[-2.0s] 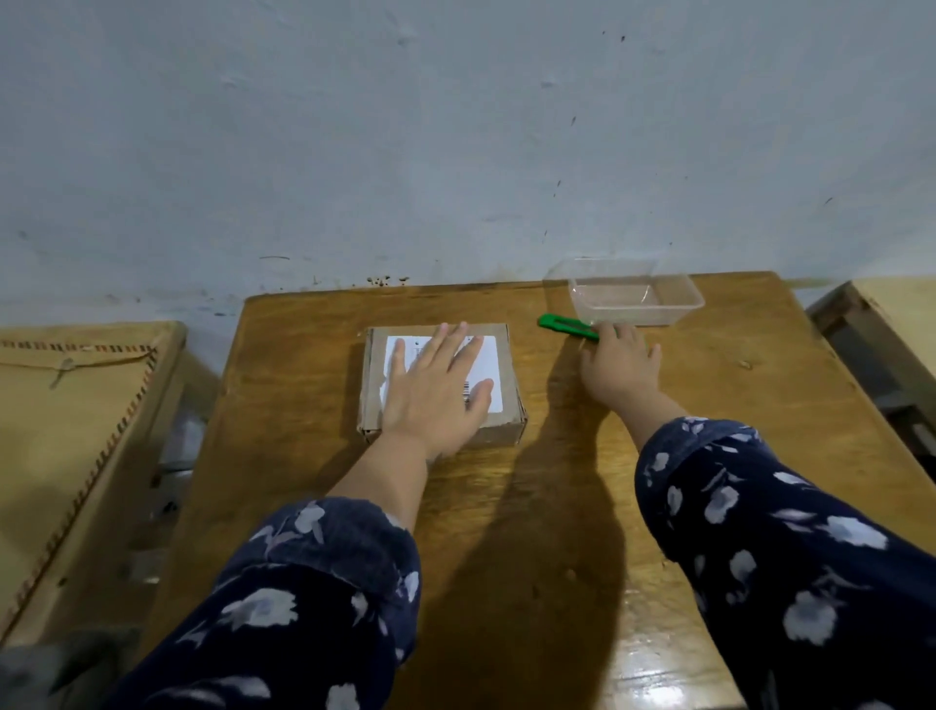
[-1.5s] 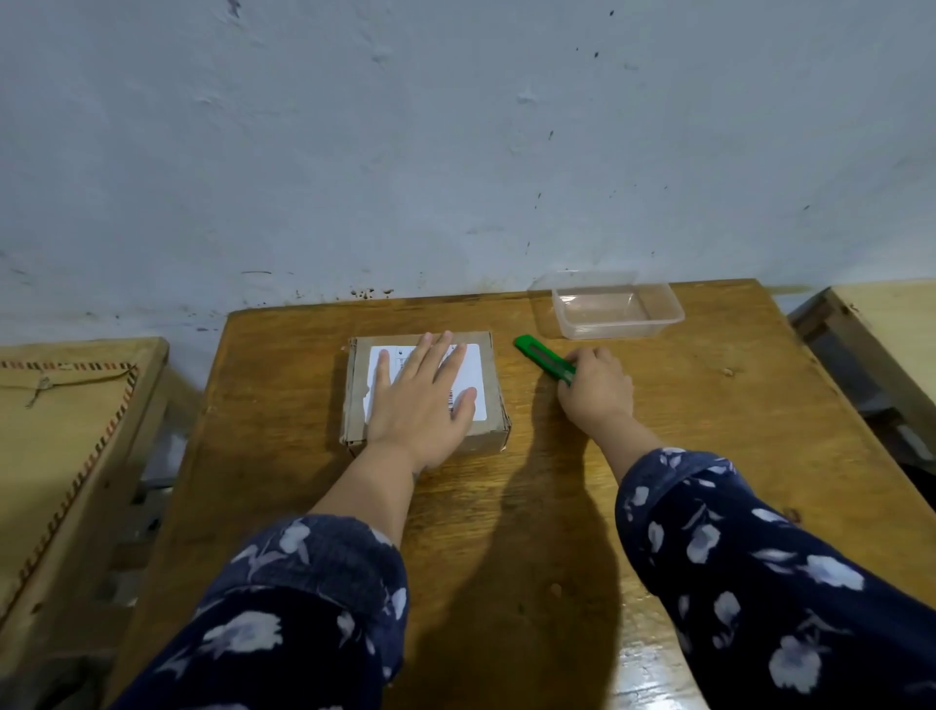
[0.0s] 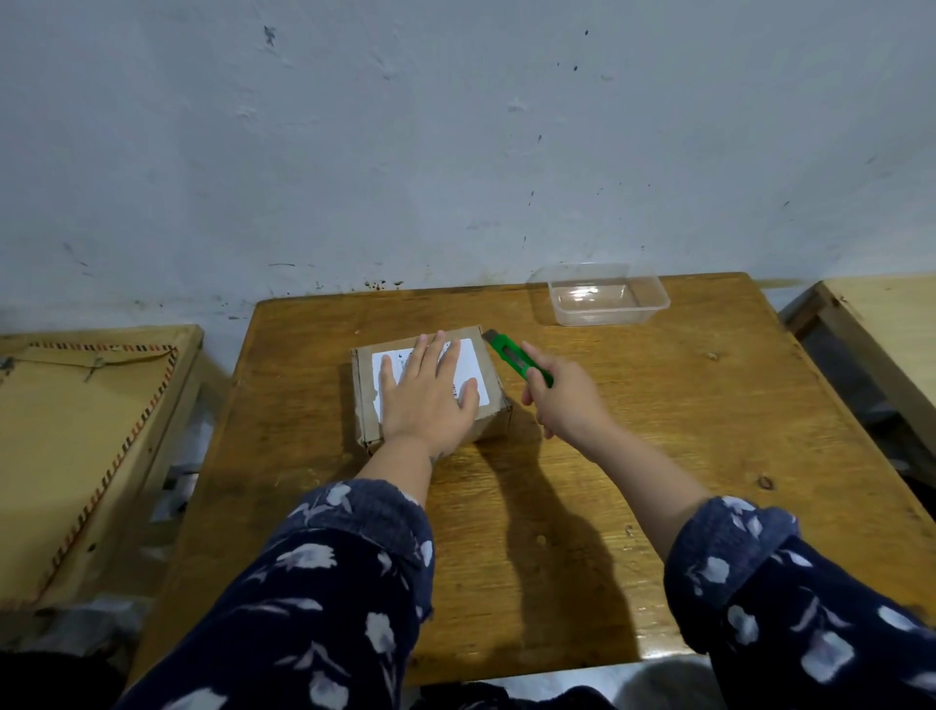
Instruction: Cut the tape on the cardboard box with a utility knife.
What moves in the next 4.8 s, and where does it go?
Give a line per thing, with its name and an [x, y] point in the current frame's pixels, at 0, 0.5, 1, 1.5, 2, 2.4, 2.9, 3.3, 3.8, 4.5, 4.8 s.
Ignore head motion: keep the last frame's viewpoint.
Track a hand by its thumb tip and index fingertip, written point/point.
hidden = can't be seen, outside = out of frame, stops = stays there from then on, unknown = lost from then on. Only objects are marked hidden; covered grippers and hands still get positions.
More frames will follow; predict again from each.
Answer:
green utility knife: [525, 365] [517, 352] [514, 358] [515, 357] [513, 355] [509, 354] [503, 350] [506, 351] [505, 352] [498, 350] [518, 376]
right hand: [529, 370]/[525, 336] [509, 356]/[520, 333] [518, 359]/[519, 329] [517, 359]/[516, 329] [515, 355]/[515, 325] [512, 356]/[510, 325] [513, 366]/[508, 319] [514, 358]/[511, 322] [511, 363]/[507, 324] [510, 365]/[500, 322] [524, 386]/[508, 348]

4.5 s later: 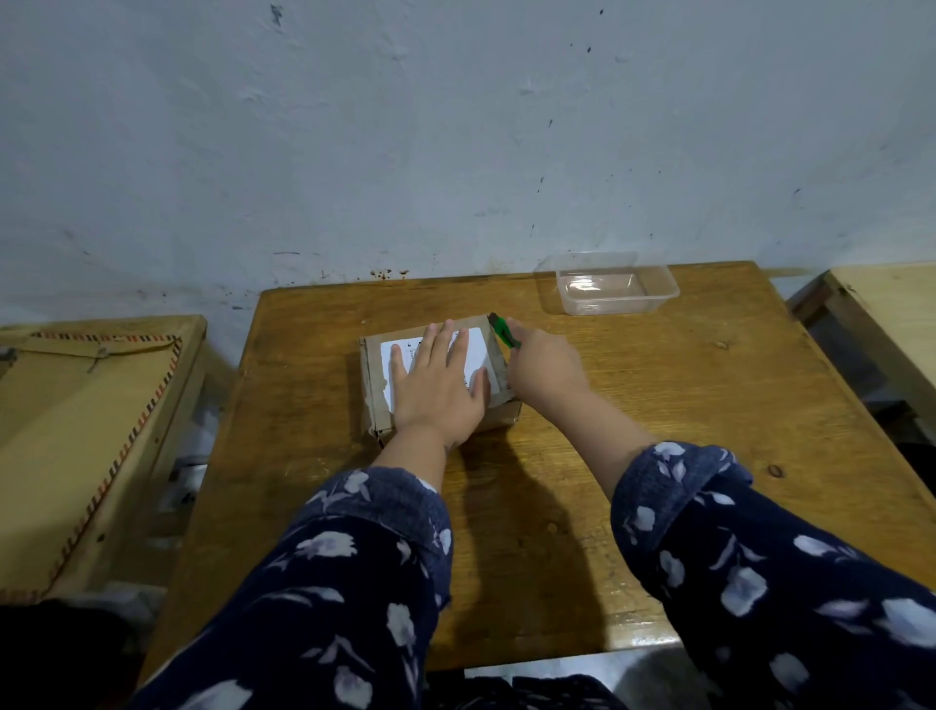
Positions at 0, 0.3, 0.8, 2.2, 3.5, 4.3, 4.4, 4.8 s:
brown cardboard box with white label: [437, 376] [439, 377] [438, 380] [438, 378] [438, 379] [436, 352] stops
green utility knife: [509, 338] [529, 364] [551, 397] [531, 377] [533, 392] [538, 335] [540, 321] [537, 334]
left hand: [480, 364]/[461, 324] [480, 365]/[461, 324] [481, 364]/[462, 324] [480, 365]/[461, 325] [480, 363]/[459, 324] [490, 353]/[471, 308] [493, 360]/[474, 306] [480, 362]/[460, 304]
right hand: [520, 354]/[509, 310] [535, 375]/[518, 336] [560, 400]/[532, 365] [539, 387]/[528, 345] [548, 410]/[522, 361] [523, 341]/[548, 323] [524, 328]/[549, 312] [530, 339]/[544, 316]

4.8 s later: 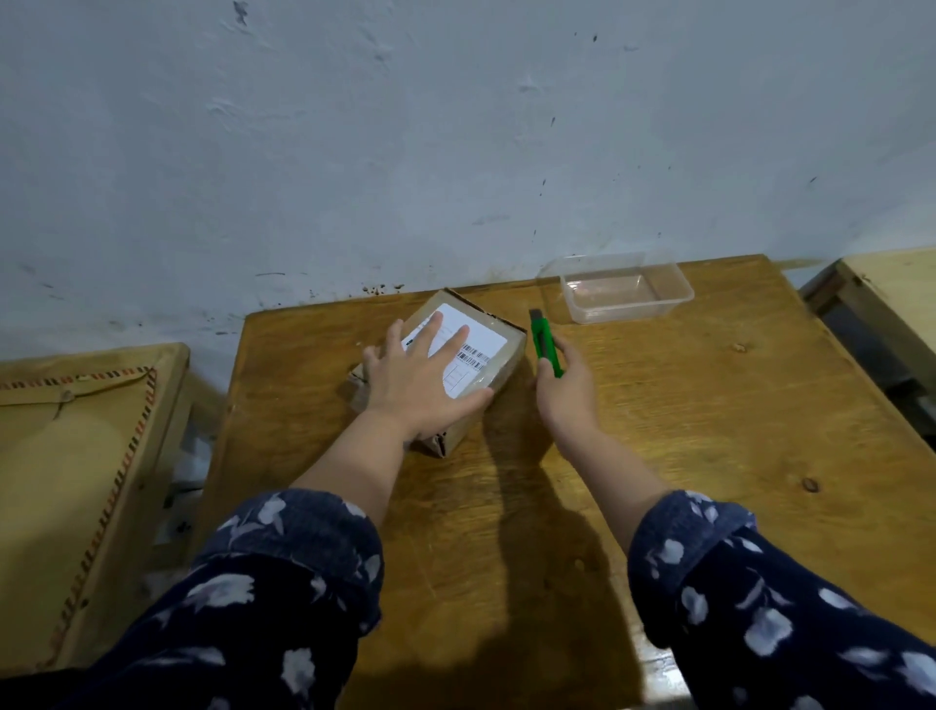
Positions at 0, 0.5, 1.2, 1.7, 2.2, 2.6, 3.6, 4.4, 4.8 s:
brown cardboard box with white label: [442, 369] [452, 383] [462, 389] [465, 392] [464, 393] [464, 392] [468, 396] [478, 381] [477, 385]
green utility knife: [548, 351] [550, 387] [560, 407] [558, 414] [562, 437] [563, 442] [588, 447] [588, 432] [530, 420]
left hand: [490, 387]/[463, 322] [518, 386]/[465, 334] [503, 453]/[484, 361] [525, 450]/[492, 364] [527, 448]/[489, 363] [530, 446]/[488, 361] [537, 443]/[491, 362] [541, 429]/[482, 352] [464, 444]/[434, 373]
right hand: [542, 357]/[554, 331] [556, 384]/[555, 359] [565, 398]/[547, 368] [562, 407]/[551, 370] [570, 430]/[558, 392] [567, 434]/[553, 396] [593, 434]/[572, 397] [588, 422]/[591, 379] [552, 416]/[523, 381]

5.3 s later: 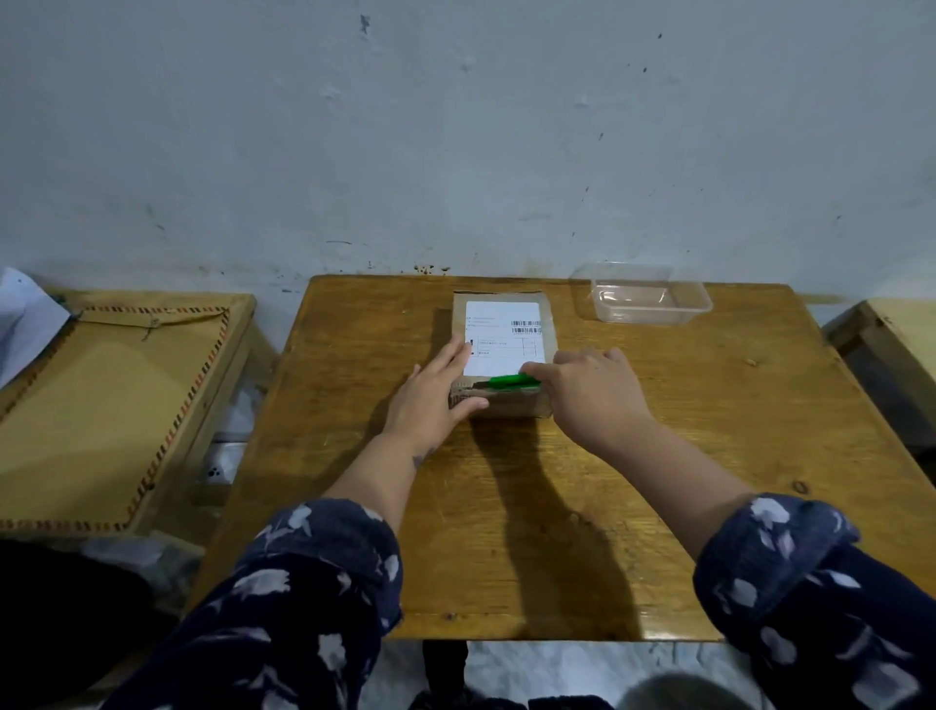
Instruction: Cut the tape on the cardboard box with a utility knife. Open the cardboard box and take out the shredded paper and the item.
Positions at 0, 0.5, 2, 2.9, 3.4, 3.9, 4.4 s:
brown cardboard box with white label: [503, 351] [503, 352] [508, 350] [504, 345] [501, 358] [508, 405] [509, 425]
green utility knife: [522, 381] [517, 379] [652, 411] [566, 316] stops
left hand: [484, 399]/[469, 338] [480, 395]/[468, 337] [552, 397]/[514, 330] [527, 358]/[511, 319] [520, 362]/[511, 319] [508, 445]/[474, 375] [502, 387]/[461, 328]
right hand: [544, 378]/[520, 348] [543, 373]/[515, 353] [663, 423]/[647, 378] [562, 319]/[575, 326] [541, 306]/[538, 295] [562, 431]/[578, 393] [573, 393]/[575, 367]

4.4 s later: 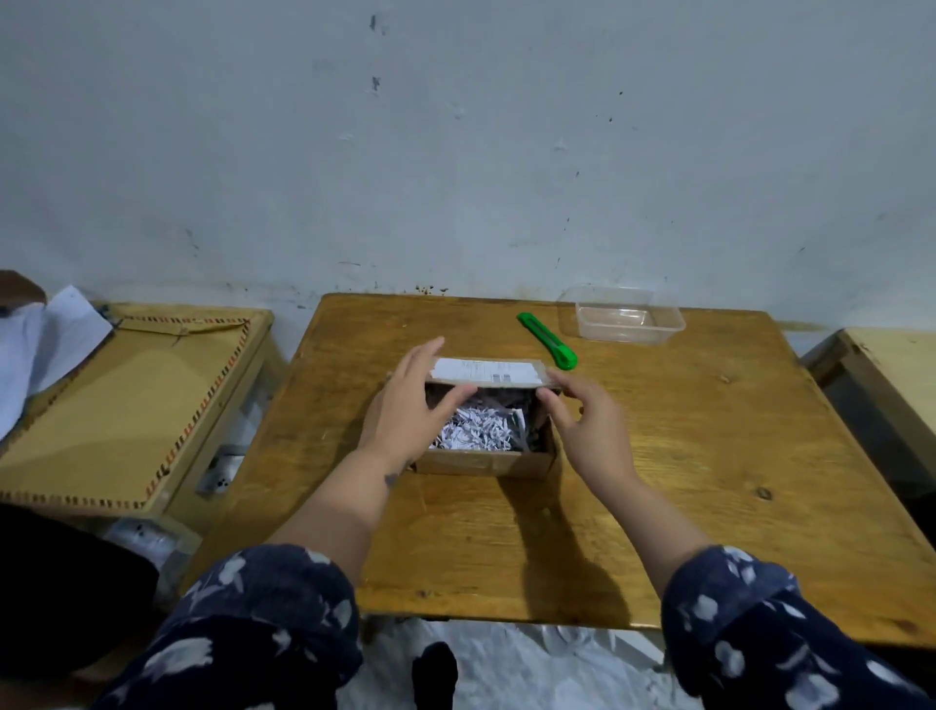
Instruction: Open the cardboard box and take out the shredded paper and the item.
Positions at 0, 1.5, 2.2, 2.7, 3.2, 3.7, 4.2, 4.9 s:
brown cardboard box with white label: [484, 419] [477, 396] stops
white shredded paper: [480, 429] [478, 412] [471, 410] [531, 331] [682, 467] [684, 461] [690, 452] [678, 438]
left hand: [475, 381]/[444, 331] [486, 429]/[484, 368] [471, 433]/[476, 364] [533, 350]/[538, 281] [681, 485]/[673, 410] [680, 428]/[681, 396] [637, 442]/[655, 403] [611, 415]/[623, 390]
right hand: [541, 390]/[545, 369] [482, 441]/[488, 365] [482, 437]/[484, 362] [545, 362]/[546, 286] [697, 500]/[695, 411] [702, 446]/[689, 411] [743, 434]/[724, 408] [734, 410]/[716, 394]

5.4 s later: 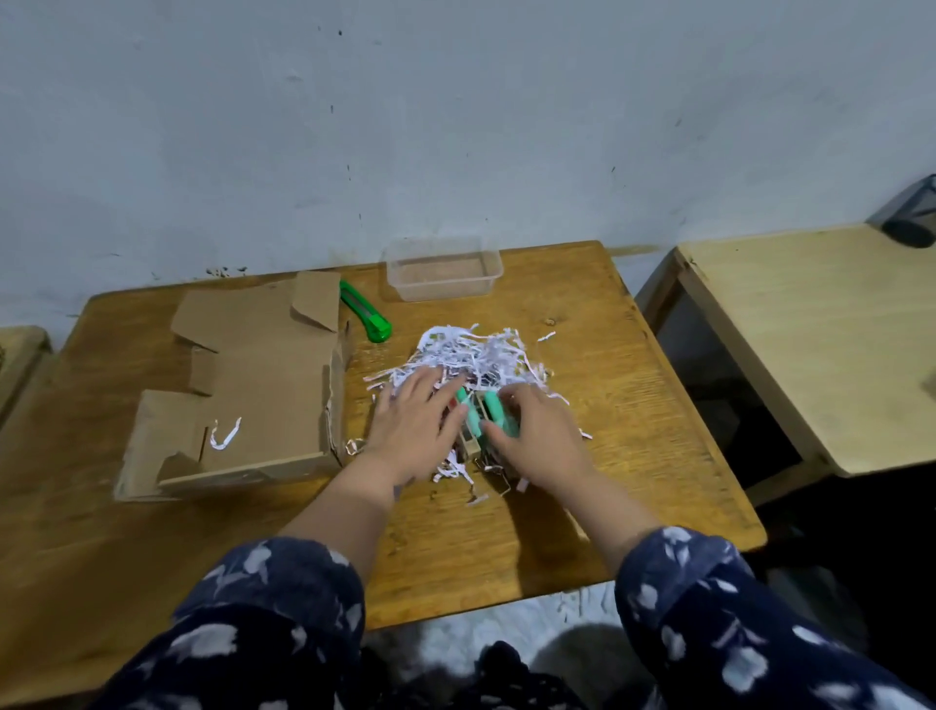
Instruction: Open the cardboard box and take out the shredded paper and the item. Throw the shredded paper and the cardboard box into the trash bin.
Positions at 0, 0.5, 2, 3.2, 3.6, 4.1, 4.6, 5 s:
white shredded paper: [471, 384] [471, 384] [471, 384] [471, 384] [471, 384] [476, 397] [468, 428] [466, 490]
mint green item in cardboard packaging: [499, 416] [521, 369] [591, 386] stops
mint green item in cardboard packaging: [471, 420] [471, 420] [476, 409] [609, 366] [624, 373] [626, 380] stops
left hand: [463, 401]/[463, 368] [458, 404]/[459, 373] [439, 417]/[432, 367] [500, 383]/[506, 360] [502, 398]/[505, 376] [462, 367]/[441, 335] [466, 461]/[448, 378] [455, 505]/[465, 441]
right hand: [482, 421]/[502, 396] [520, 363]/[516, 349] [465, 416]/[489, 402] [600, 388]/[614, 350] [617, 389]/[635, 356] [502, 330]/[507, 306] [491, 450]/[484, 372] [492, 498]/[485, 442]

